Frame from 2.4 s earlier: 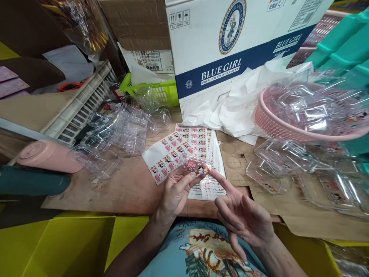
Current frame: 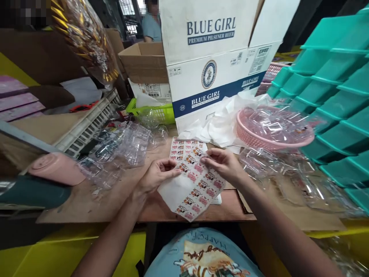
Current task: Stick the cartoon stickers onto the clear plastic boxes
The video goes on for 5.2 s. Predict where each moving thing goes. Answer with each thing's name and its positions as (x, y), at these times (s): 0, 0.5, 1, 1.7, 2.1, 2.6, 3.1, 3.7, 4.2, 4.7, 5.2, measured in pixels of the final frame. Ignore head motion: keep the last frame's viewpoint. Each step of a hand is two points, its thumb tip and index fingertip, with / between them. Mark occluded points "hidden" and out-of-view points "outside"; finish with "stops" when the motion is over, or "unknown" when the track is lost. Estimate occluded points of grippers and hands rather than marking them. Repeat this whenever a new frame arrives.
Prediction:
cartoon sticker sheet: (190, 185) (186, 180) (183, 172) (178, 172) stops
clear plastic box: hidden hidden hidden hidden (156, 134) (158, 139) (161, 148) (168, 144) (189, 166) (194, 168) (196, 171)
cartoon sticker: hidden (185, 160) (206, 147) (193, 158) (189, 160) (187, 159) (184, 136) (181, 112) (198, 126) (216, 163) (199, 171)
left hand: (186, 173)/(185, 167) (182, 170)/(182, 166) (178, 164)/(177, 159) (190, 162)/(194, 151) (163, 136)/(165, 127) (164, 146)/(166, 134) (165, 152)/(166, 140) (164, 155)/(161, 137) (195, 168)/(194, 170) (193, 168)/(195, 163) (203, 177)/(202, 171)
right hand: (197, 157)/(198, 160) (185, 166)/(182, 165) (209, 144)/(206, 145) (200, 162)/(198, 163) (200, 162)/(202, 165) (196, 163)/(197, 164) (170, 143)/(169, 129) (175, 147)/(180, 126) (205, 157)/(202, 141) (225, 170)/(219, 167) (208, 170)/(210, 175)

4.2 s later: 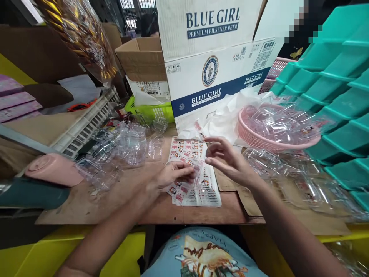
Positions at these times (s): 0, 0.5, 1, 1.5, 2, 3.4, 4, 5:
cartoon sticker sheet: (183, 178) (183, 178) (183, 178) (183, 178) (183, 178) (183, 178) (183, 175) (190, 183)
clear plastic box: (189, 169) (194, 172) (197, 175) (197, 174) (196, 174) (324, 177) (315, 187) hidden
cartoon sticker: (199, 129) (218, 168) (199, 175) (199, 175) (198, 175) hidden hidden hidden
left hand: (195, 171)/(194, 174) (193, 171)/(195, 166) (204, 182)/(203, 175) (205, 182)/(204, 174) (204, 182)/(203, 174) (262, 179)/(266, 147) (185, 163)/(177, 151) (186, 169)/(184, 169)
right hand: (206, 161)/(203, 144) (226, 175)/(221, 172) (209, 175)/(210, 180) (207, 175)/(209, 179) (207, 176)/(209, 181) (305, 179)/(337, 169) (290, 187)/(329, 175) (195, 164)/(191, 160)

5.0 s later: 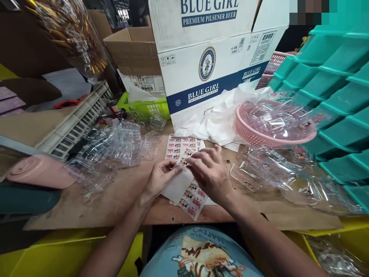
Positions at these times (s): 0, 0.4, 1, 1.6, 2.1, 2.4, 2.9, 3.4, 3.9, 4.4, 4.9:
cartoon sticker sheet: (187, 185) (191, 198) (158, 175) stops
clear plastic box: (149, 148) (149, 148) (149, 148) (146, 148) (173, 154) (177, 161) (184, 158) (188, 167) stops
cartoon sticker: (186, 159) (181, 164) (193, 160) (193, 139) (192, 121) (203, 124) (198, 144) (192, 167) (191, 168) (191, 170) (193, 167)
left hand: (183, 168)/(181, 168) (181, 170)/(184, 172) (189, 153)/(196, 154) (150, 148)/(152, 141) (170, 164)/(172, 157) (167, 163)/(171, 158) (181, 157)/(188, 156) (195, 173)/(196, 164) (194, 175)/(195, 165) (189, 170)/(194, 166) (192, 168)/(191, 168)
right hand: (192, 164)/(188, 159) (185, 163)/(185, 168) (202, 163)/(204, 154) (194, 163)/(199, 143) (170, 173)/(195, 129) (187, 154)/(207, 129) (192, 166)/(202, 134) (210, 186)/(198, 167) (207, 184)/(195, 167) (204, 182)/(194, 168) (201, 190)/(202, 166)

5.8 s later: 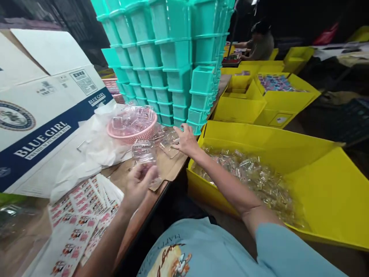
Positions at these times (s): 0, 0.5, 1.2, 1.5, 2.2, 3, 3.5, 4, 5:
clear plastic box: (144, 156) (230, 181) hidden hidden hidden hidden hidden hidden hidden
clear plastic box with sticker: (140, 151) (140, 151) (140, 151) (140, 151) (140, 151) (143, 146) (164, 153) hidden hidden
clear plastic box with sticker: hidden hidden hidden hidden hidden hidden (136, 153) (140, 150) (146, 145)
left hand: (156, 168)/(154, 168) (205, 167)/(209, 155) (176, 155)/(168, 141) (208, 178)/(203, 158) (148, 174)/(141, 159) (156, 153)/(156, 136) (169, 157)/(164, 140) (155, 144)/(142, 135) (154, 154)/(158, 142)
right hand: (171, 146)/(172, 127) (238, 156)/(248, 160) (179, 135)/(184, 126) (184, 130)/(183, 123) (199, 145)/(200, 144) (198, 147)/(198, 142) (200, 138)/(204, 125) (186, 153)/(182, 139) (199, 140)/(197, 138)

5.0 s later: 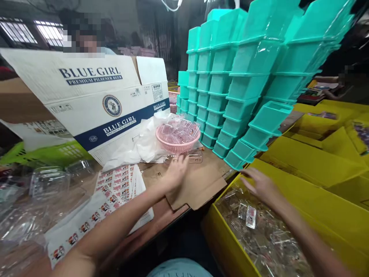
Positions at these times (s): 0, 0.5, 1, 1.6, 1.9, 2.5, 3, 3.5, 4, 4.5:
cartoon sticker sheet: (81, 227) (81, 227) (81, 227) (77, 215) (101, 210) (109, 207) (110, 207) (76, 222) stops
clear plastic box: hidden hidden hidden hidden (65, 205) (65, 205) (65, 205) (65, 205) (60, 207) (100, 197)
clear plastic box with sticker: (183, 159) (266, 234) hidden hidden hidden hidden hidden hidden hidden hidden
cartoon sticker: hidden hidden hidden hidden (114, 185) (115, 185) (126, 165) (118, 175) (124, 169) (107, 160)
left hand: (187, 172)/(195, 161) (273, 253)/(267, 223) (203, 226)/(209, 211) (94, 226)/(84, 210) (97, 194)/(101, 191) (106, 187)/(111, 188) (102, 192)/(107, 186) (99, 176)/(99, 176) (87, 189)/(80, 183) (74, 183)/(89, 185)

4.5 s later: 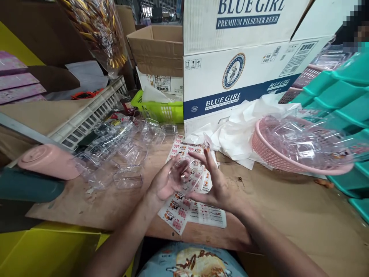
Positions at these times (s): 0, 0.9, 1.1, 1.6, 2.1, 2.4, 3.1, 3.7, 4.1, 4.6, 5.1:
cartoon sticker sheet: (180, 200) (180, 200) (180, 200) (180, 200) (180, 200) (180, 200) (171, 186) (200, 189) (203, 195) (200, 191) (200, 191)
clear plastic box: (184, 174) (192, 179) (191, 179) (190, 180) (187, 180) (191, 179) (297, 205) stops
cartoon sticker: (206, 144) (194, 181) (193, 181) (193, 180) (191, 180) (192, 176) (292, 211) stops
cartoon sticker: hidden hidden hidden hidden hidden hidden hidden hidden (187, 173) (194, 168) (146, 167)
left hand: (179, 158)/(188, 165) (178, 166)/(185, 169) (178, 167)/(186, 169) (178, 166)/(186, 168) (186, 174)/(186, 173) (191, 177)/(189, 174) (178, 176)/(173, 172) (183, 175)/(182, 173) (187, 179)/(188, 175) (192, 165)/(198, 169) (167, 183)/(164, 172)
right hand: (191, 195)/(211, 147) (216, 207)/(203, 186) (213, 204)/(202, 186) (210, 200)/(201, 185) (203, 196)/(200, 182) (204, 202)/(203, 179) (230, 186)/(237, 165) (197, 169)/(194, 159) (189, 174)/(187, 177) (203, 170)/(199, 167) (202, 167)/(202, 164)

